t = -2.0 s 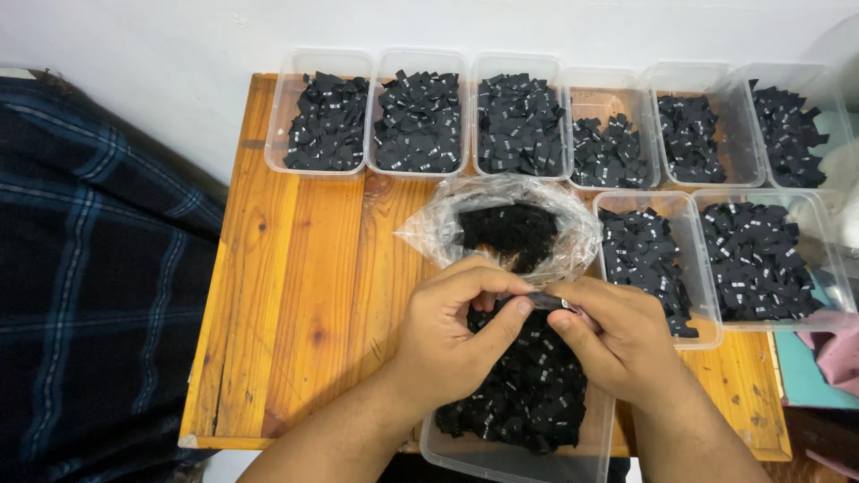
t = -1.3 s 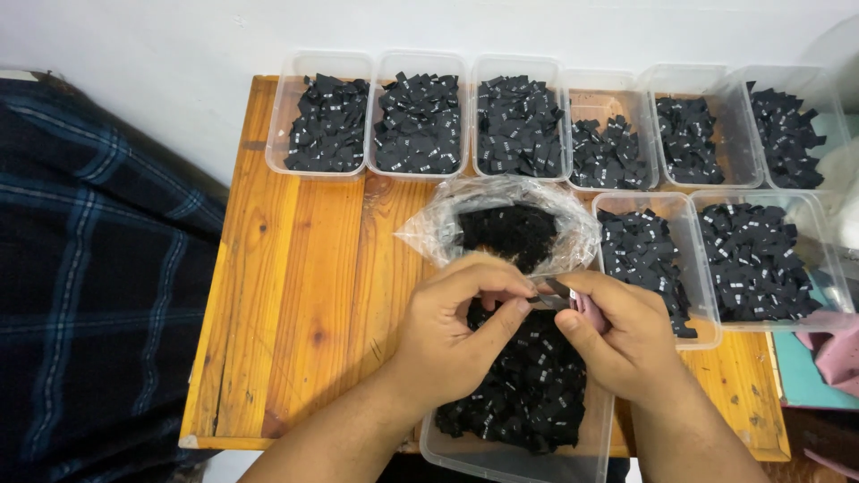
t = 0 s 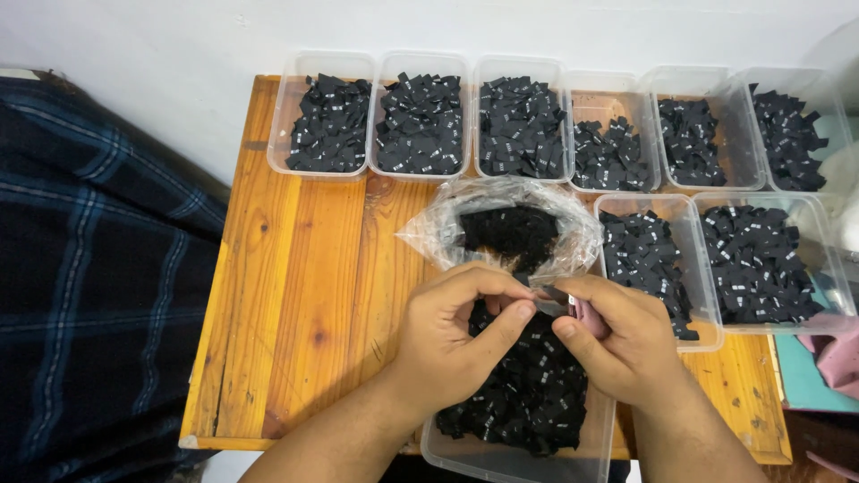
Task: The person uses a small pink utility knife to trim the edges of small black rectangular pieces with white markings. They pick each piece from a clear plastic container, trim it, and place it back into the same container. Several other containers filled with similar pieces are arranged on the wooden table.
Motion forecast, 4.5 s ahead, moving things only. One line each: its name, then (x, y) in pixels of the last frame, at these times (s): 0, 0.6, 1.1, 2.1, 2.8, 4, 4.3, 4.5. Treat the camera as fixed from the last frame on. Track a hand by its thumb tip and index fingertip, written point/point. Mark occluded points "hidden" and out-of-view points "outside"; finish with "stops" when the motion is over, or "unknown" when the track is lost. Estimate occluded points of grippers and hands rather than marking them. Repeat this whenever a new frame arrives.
pink-handled snipping knife: (574, 306) (574, 307) (574, 310) (577, 314) (585, 324) stops
small black label piece: hidden hidden (535, 297) (543, 303) (546, 309) (546, 318) (545, 316) (538, 312)
left hand: (528, 302)/(531, 299) (525, 299)/(531, 297) (536, 314)/(542, 287) (544, 321)/(553, 291) (550, 323)/(557, 296) stops
right hand: (560, 320)/(552, 291) (557, 322)/(550, 294) (556, 324)/(551, 292) (543, 328)/(550, 290) (545, 326)/(553, 312) (550, 330)/(554, 318) (549, 324)/(555, 318) (547, 322)/(553, 316)

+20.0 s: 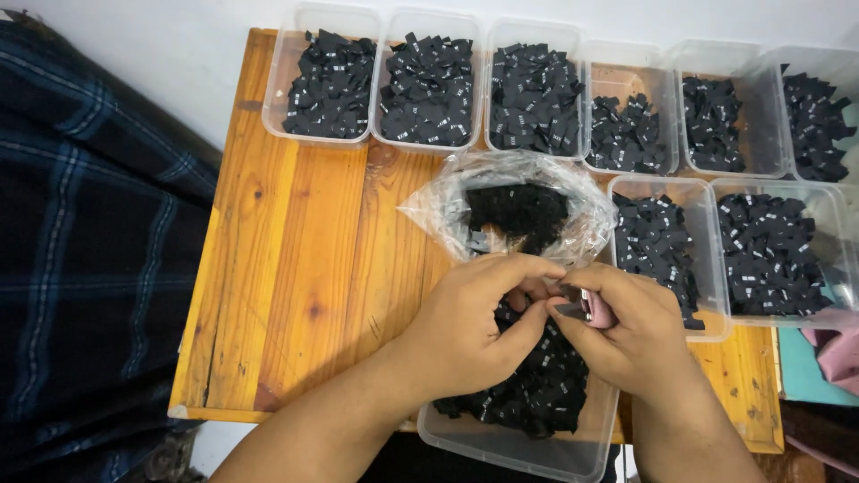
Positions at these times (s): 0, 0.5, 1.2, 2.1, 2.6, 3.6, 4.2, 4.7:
pink-handled snipping knife: (589, 306) (590, 306) (590, 306) (591, 308) (591, 310) (589, 311) (603, 329) (610, 306)
small black label piece: hidden hidden hidden hidden hidden hidden (563, 316) (568, 293)
left hand: (552, 305)/(568, 277) (550, 305)/(566, 275) (549, 303)/(563, 274) (546, 304)/(565, 273) (541, 302)/(558, 302) (560, 353)/(550, 352) (564, 316)/(569, 315) (560, 306)/(565, 296)
right hand: (551, 304)/(560, 287) (552, 302)/(561, 289) (551, 303)/(560, 290) (552, 306)/(563, 293) (554, 304)/(561, 301) (553, 305)/(567, 304) (550, 341)/(562, 307) (560, 301)/(567, 281)

